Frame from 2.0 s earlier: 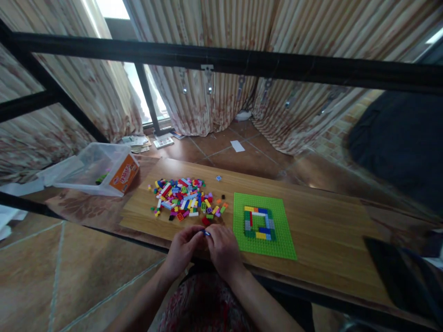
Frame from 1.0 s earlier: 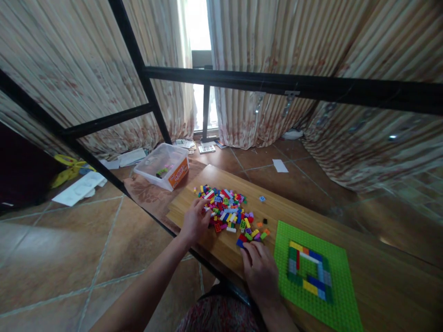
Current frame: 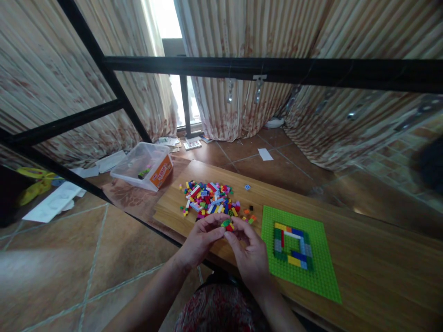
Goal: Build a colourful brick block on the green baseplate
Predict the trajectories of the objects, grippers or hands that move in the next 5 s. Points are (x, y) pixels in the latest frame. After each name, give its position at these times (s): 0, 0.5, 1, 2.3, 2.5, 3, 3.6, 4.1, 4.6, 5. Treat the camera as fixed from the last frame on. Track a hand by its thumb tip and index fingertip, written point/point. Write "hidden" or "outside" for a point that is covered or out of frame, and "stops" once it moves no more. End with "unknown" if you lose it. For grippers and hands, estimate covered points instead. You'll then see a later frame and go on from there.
small green brick: (226, 224) (226, 251) (226, 249) hidden hidden hidden hidden hidden hidden hidden
small yellow brick: (230, 227) (230, 255) hidden (237, 231) (237, 232) hidden hidden hidden hidden hidden
left hand: (226, 229)/(229, 218) (230, 256)/(232, 248) (232, 257)/(233, 251) (198, 216)/(196, 203) (195, 212)/(199, 206) (217, 221)/(218, 225) (228, 215)/(227, 224) (221, 213)/(221, 216) (226, 219)/(226, 224) (225, 220)/(225, 223)
right hand: (229, 233)/(230, 219) (233, 250)/(226, 245) (228, 249)/(226, 248) (241, 237)/(237, 231) (240, 237)/(236, 232) (232, 223)/(230, 219) (228, 216)/(226, 216) (227, 212)/(226, 212) (227, 218)/(226, 224) (228, 216)/(227, 220)

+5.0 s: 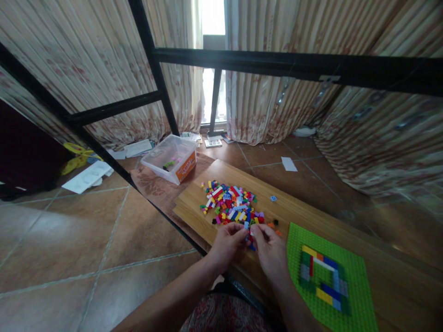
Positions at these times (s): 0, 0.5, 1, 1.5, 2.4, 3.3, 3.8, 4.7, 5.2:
light blue brick piece: (247, 226) (239, 210) hidden hidden hidden hidden hidden hidden hidden
long yellow brick: hidden hidden hidden hidden hidden (255, 231) (266, 238) (287, 252) (318, 279)
left hand: (250, 229)/(249, 233) (233, 221)/(237, 217) (225, 207)/(230, 200) (214, 189)/(217, 186) (254, 247)/(252, 241) (239, 226)/(237, 222) (235, 230)/(233, 225) (237, 220)/(234, 211) (246, 220)/(247, 212)
right hand: (254, 226)/(250, 230) (258, 224)/(255, 223) (253, 249)/(249, 243) (260, 255)/(253, 250) (258, 239)/(245, 234) (260, 230)/(256, 224) (249, 217)/(244, 212) (294, 258)/(287, 248) (329, 287)/(321, 280)

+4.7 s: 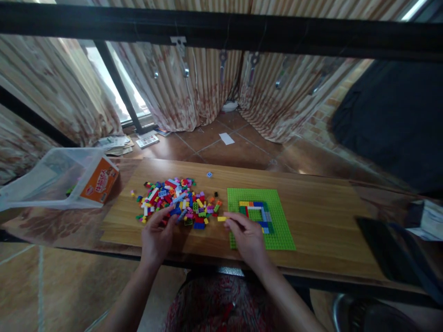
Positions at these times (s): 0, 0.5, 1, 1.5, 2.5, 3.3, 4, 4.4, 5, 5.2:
long yellow brick: (222, 219) (251, 224) (251, 225) (251, 225) (255, 227) stops
left hand: (176, 215)/(173, 207) (184, 210)/(184, 202) (243, 233)/(249, 222) (246, 235)/(249, 222) (242, 236)/(253, 226) (229, 240)/(235, 226) (179, 236)/(183, 232) (179, 226)/(182, 222) (160, 225)/(163, 219) (144, 215)/(142, 209)
right hand: (227, 221)/(222, 216) (258, 225)/(254, 224) (257, 224)/(253, 224) (254, 224)/(251, 226) (271, 232)/(256, 227) (276, 238)/(265, 226) (210, 226)/(205, 222) (190, 225)/(185, 221) (201, 228)/(198, 224) (206, 238)/(202, 234)

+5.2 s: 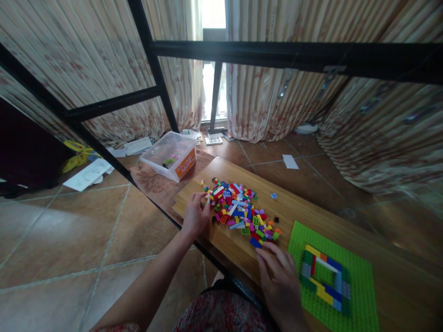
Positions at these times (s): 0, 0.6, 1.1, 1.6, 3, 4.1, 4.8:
long white brick: hidden hidden (218, 192) (246, 222) (253, 241) (251, 243) (316, 275)
small white brick: hidden hidden hidden (249, 227) hidden (253, 250) (254, 251)
left hand: (209, 203)/(209, 197) (214, 204)/(212, 207) (218, 206)/(216, 209) (249, 226)/(246, 222) (264, 250)/(258, 247) (261, 253)/(258, 243) (295, 278)/(296, 274)
right hand: (261, 257)/(255, 250) (265, 269)/(259, 262) (266, 271)/(261, 264) (268, 248)/(262, 240) (273, 253)/(268, 244) (267, 252)/(263, 246) (327, 287)/(316, 277)

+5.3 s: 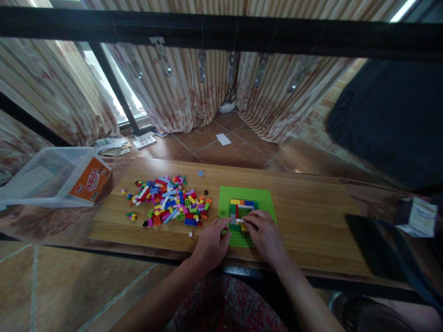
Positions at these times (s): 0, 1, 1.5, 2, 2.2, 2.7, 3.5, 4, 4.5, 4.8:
dark blue brick: (191, 222) (191, 222) (191, 222) (191, 222) (191, 222) (191, 222) (191, 223) (189, 225) (223, 217) (242, 213)
left hand: (229, 233)/(235, 221) (231, 233)/(238, 223) (208, 233)/(211, 221) (191, 235)/(194, 236) (187, 233)/(192, 232) (184, 232)/(187, 230) (195, 227)/(189, 221) (193, 230)/(189, 221) (243, 220)/(246, 212) (241, 217)/(245, 213)
right hand: (245, 222)/(240, 220) (244, 219)/(243, 222) (286, 229)/(281, 228) (288, 225)/(286, 224) (289, 227)/(287, 226) (289, 229)/(286, 227) (288, 229)/(287, 227) (287, 228)/(286, 226) stops

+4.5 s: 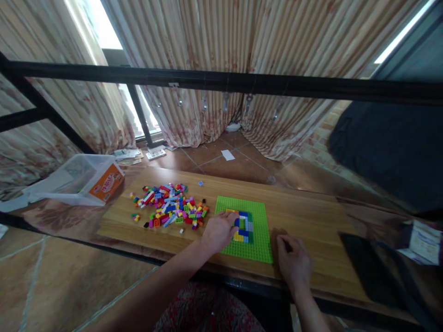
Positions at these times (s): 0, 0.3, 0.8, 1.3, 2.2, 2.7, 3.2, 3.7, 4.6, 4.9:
dark blue brick: (217, 224) (235, 222) (230, 218) hidden hidden (229, 223) (229, 223) (229, 223) hidden hidden
long light blue brick: hidden hidden hidden hidden hidden hidden (170, 221) (169, 222) (229, 235) (237, 225)
left hand: (236, 229)/(240, 220) (235, 226)/(239, 222) (234, 233)/(236, 222) (236, 235)/(236, 220) (244, 244)/(237, 221) (223, 247)/(217, 223) (173, 243)/(177, 233) (166, 232)/(166, 224) (226, 235)/(228, 236) (227, 227)/(231, 226)
right hand: (280, 237)/(279, 239) (280, 237)/(279, 239) (280, 238)/(280, 238) (279, 238)/(280, 239) (279, 239)/(279, 239) (279, 239)/(279, 239) (255, 238)/(255, 237) (189, 239)/(185, 239) (237, 239)/(232, 236) (245, 227)/(241, 227)

